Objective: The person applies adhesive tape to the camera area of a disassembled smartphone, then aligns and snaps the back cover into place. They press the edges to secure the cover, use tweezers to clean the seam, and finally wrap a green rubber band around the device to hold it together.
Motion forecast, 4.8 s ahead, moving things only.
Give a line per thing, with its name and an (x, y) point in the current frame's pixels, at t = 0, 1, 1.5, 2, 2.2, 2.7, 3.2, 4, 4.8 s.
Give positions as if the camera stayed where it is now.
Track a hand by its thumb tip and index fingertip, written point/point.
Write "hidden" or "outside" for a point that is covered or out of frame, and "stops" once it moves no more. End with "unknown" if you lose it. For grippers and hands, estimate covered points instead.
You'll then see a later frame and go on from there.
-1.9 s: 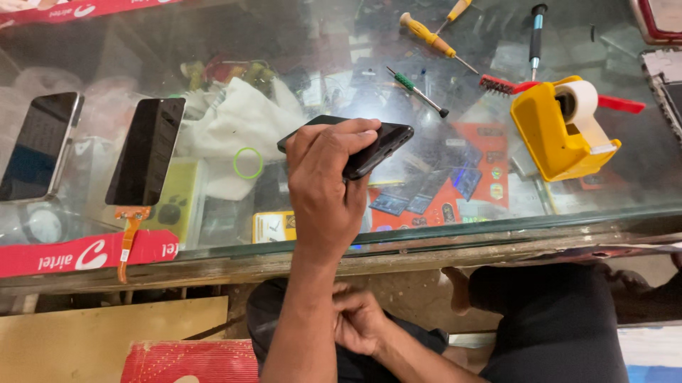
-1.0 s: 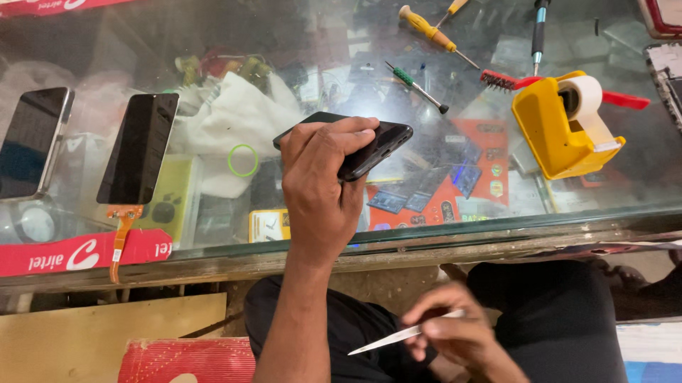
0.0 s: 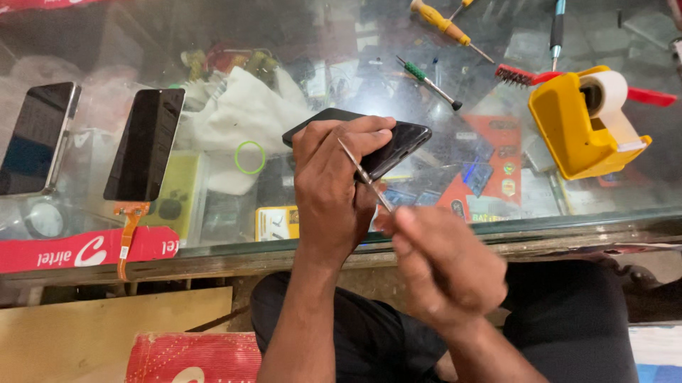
metal tweezers: (382, 197) (414, 195) (408, 194) (467, 161) (453, 155) (469, 116) (412, 150) (417, 157) hidden
left hand: (378, 160)/(382, 138) (381, 157)/(386, 136) (389, 158)/(386, 138) (391, 156)/(393, 141) (392, 156)/(391, 140) (396, 161)/(388, 142) (395, 153)/(381, 140) (392, 149)/(380, 137) (380, 150)/(380, 135)
right hand: (406, 225)/(408, 204) (433, 200)/(428, 170) (418, 201)/(417, 184) (485, 204)/(487, 173) (414, 211)/(421, 169) (398, 191)/(442, 125) (355, 238)/(386, 171) (347, 241)/(390, 160) (561, 319)/(607, 277)

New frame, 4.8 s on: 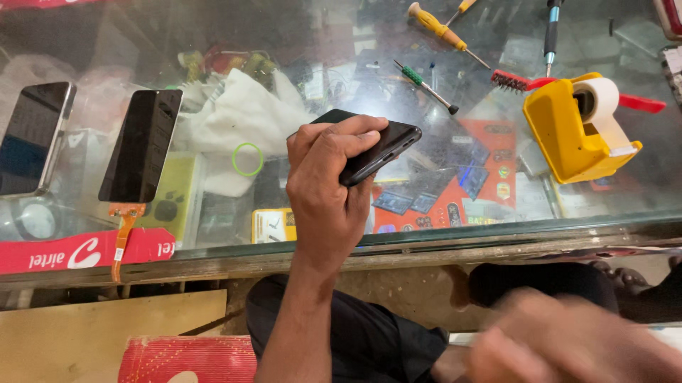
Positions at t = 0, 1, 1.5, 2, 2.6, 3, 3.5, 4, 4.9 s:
black Nokia smartphone: (358, 143) (366, 147) stops
metal tweezers: hidden (561, 194) (446, 173) (423, 178) (439, 162) (427, 178) (528, 212) (399, 258) (420, 229)
left hand: (373, 154)/(373, 139) (391, 167)/(392, 149) (396, 166)/(389, 162) (398, 168)/(392, 160) (399, 170)/(388, 160) (398, 169)/(392, 160) (398, 170)/(390, 159) (398, 163)/(389, 155) (403, 169)/(399, 153)
right hand: (550, 322)/(594, 281) (512, 211)/(529, 161) (459, 216)/(461, 170) (434, 211)/(433, 166) (448, 198)/(453, 157) (433, 212)/(443, 171) (480, 215)/(488, 197) (390, 226)/(409, 165) (414, 201)/(424, 149)

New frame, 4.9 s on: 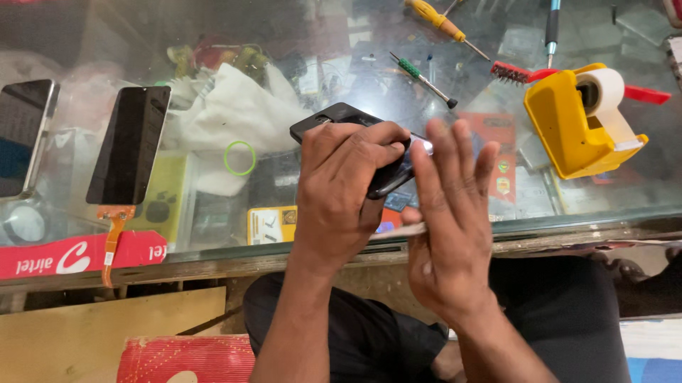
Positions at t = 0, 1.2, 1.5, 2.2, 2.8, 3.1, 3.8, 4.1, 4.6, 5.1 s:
black Nokia smartphone: (363, 147) (362, 144) (371, 146) (380, 143) (390, 116) (375, 110) (405, 140) (408, 145) (409, 143) (401, 152)
metal tweezers: (416, 229) (427, 236) (527, 169) (446, 114) (472, 105) (449, 116) (469, 112) (475, 116) (476, 121) (466, 133)
left hand: (398, 167)/(393, 151) (392, 166)/(395, 148) (401, 166)/(395, 153) (408, 183)/(413, 156) (379, 153)/(362, 105) (378, 165)/(359, 103) (370, 152)/(384, 155) (388, 181)/(394, 159) (380, 175)/(387, 152) (378, 160)/(379, 175)
right hand: (410, 200)/(420, 146) (426, 209)/(425, 154) (501, 134)/(472, 114) (431, 143)/(410, 134) (442, 151)/(451, 140) (416, 167)/(434, 128) (427, 158)/(412, 129) (435, 162)/(419, 118) (459, 127)/(425, 126) (443, 150)/(411, 156)

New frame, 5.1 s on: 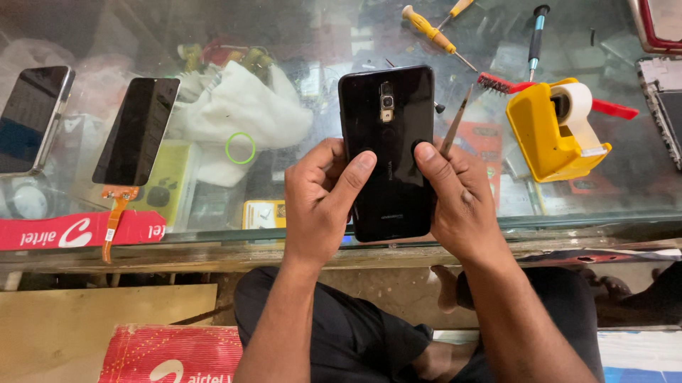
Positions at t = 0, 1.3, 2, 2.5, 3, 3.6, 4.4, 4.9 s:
black Nokia smartphone: (389, 152) (405, 230) (411, 210) (394, 194) (396, 185) (374, 166) (392, 165) (395, 166)
metal tweezers: (450, 138) (474, 174) (478, 142) (454, 142) (455, 132) (428, 143) (445, 135) (444, 134)
left hand: (367, 158)/(367, 172) (382, 196)/(380, 209) (387, 191)/(388, 174) (370, 175)/(371, 157) (391, 187)/(374, 133) (370, 166)/(343, 117) (376, 220)/(358, 121) (387, 222)/(364, 120)
right hand: (428, 153)/(400, 157) (439, 180)/(418, 178) (447, 148)/(426, 145) (422, 152)/(398, 148) (427, 144)/(403, 137) (403, 154)/(388, 131) (419, 148)/(397, 132) (420, 147)/(402, 130)

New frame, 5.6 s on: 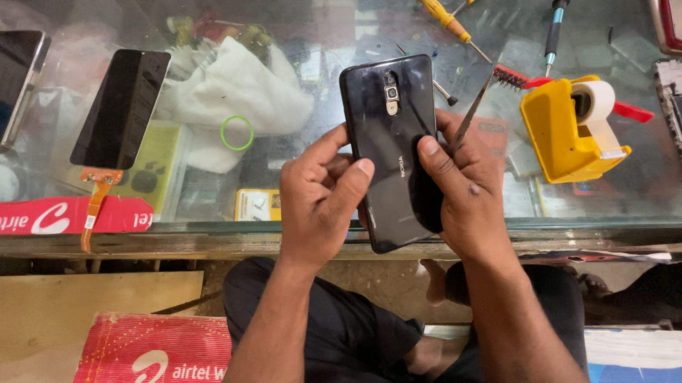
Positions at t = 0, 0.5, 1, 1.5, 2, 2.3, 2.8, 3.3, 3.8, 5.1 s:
black Nokia smartphone: (395, 152) (385, 162) (385, 162) (392, 149) (375, 138) (369, 136) (400, 144) (388, 145) (386, 163) (455, 149)
metal tweezers: (465, 126) (454, 142) (453, 140) (466, 118) (442, 120) (428, 121) hidden hidden hidden (393, 127)
green rubber band: (237, 133) (237, 133) (237, 133) (237, 133) (237, 133) (237, 133) (237, 133) (237, 133) hidden (358, 202)
left hand: (364, 161)/(371, 121) (328, 120)/(341, 168) (338, 125)/(356, 144) (377, 150)/(377, 114) (359, 143)/(356, 104) (351, 140)/(346, 102) (385, 157)/(379, 112) (273, 136)/(256, 123) (311, 125)/(319, 117) (388, 184)/(401, 176)
right hand: (427, 139)/(410, 113) (415, 154)/(400, 124) (414, 152)/(396, 127) (423, 136)/(410, 108) (443, 120)/(432, 86) (421, 138)/(417, 94) (412, 150)/(402, 120) (389, 143)/(382, 118) (398, 169)/(386, 124) (481, 136)/(420, 110)

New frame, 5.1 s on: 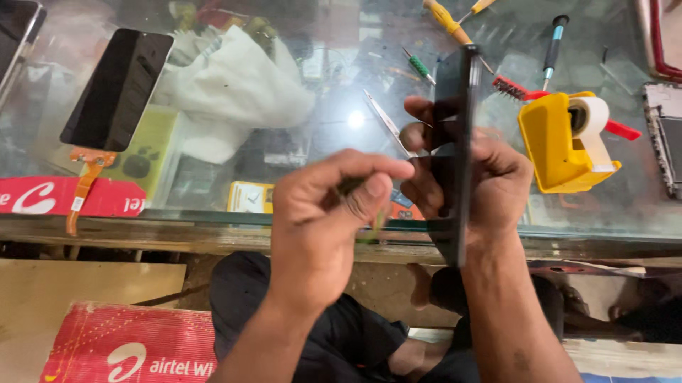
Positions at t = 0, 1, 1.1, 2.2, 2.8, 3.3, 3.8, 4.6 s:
black Nokia smartphone: (454, 154) (475, 154) (470, 156) (416, 128) (456, 132) (416, 118) (425, 119) (419, 134)
green rubber band: (362, 197) (351, 221) (332, 189) (343, 172) (402, 197) (351, 169) (351, 166) (350, 161)
left hand: (388, 184)/(401, 177) (390, 197)/(399, 187) (394, 165)/(386, 134) (395, 151)/(398, 150) (459, 176)/(453, 148) (396, 140)/(382, 134) (392, 134)/(404, 136) (390, 151)/(397, 154)
right hand: (480, 143)/(422, 114) (470, 116)/(432, 148) (468, 120)/(427, 154) (435, 129)/(421, 101) (444, 142)/(422, 93) (437, 119)/(433, 93) (486, 110)/(406, 88) (478, 121)/(401, 106)

